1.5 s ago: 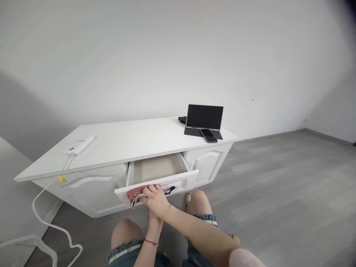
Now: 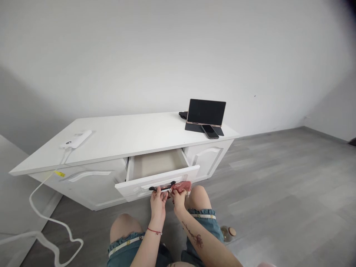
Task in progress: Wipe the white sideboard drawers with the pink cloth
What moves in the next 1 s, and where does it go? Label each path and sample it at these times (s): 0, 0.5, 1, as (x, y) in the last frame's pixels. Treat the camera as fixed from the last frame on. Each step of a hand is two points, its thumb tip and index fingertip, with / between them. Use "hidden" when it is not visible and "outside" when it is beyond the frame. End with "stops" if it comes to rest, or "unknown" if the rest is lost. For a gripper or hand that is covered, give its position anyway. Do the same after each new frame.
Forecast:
pink cloth: (181, 188) (164, 188) (141, 190)
left hand: (161, 187)/(159, 191) (158, 195)/(156, 193) (122, 206)/(117, 208)

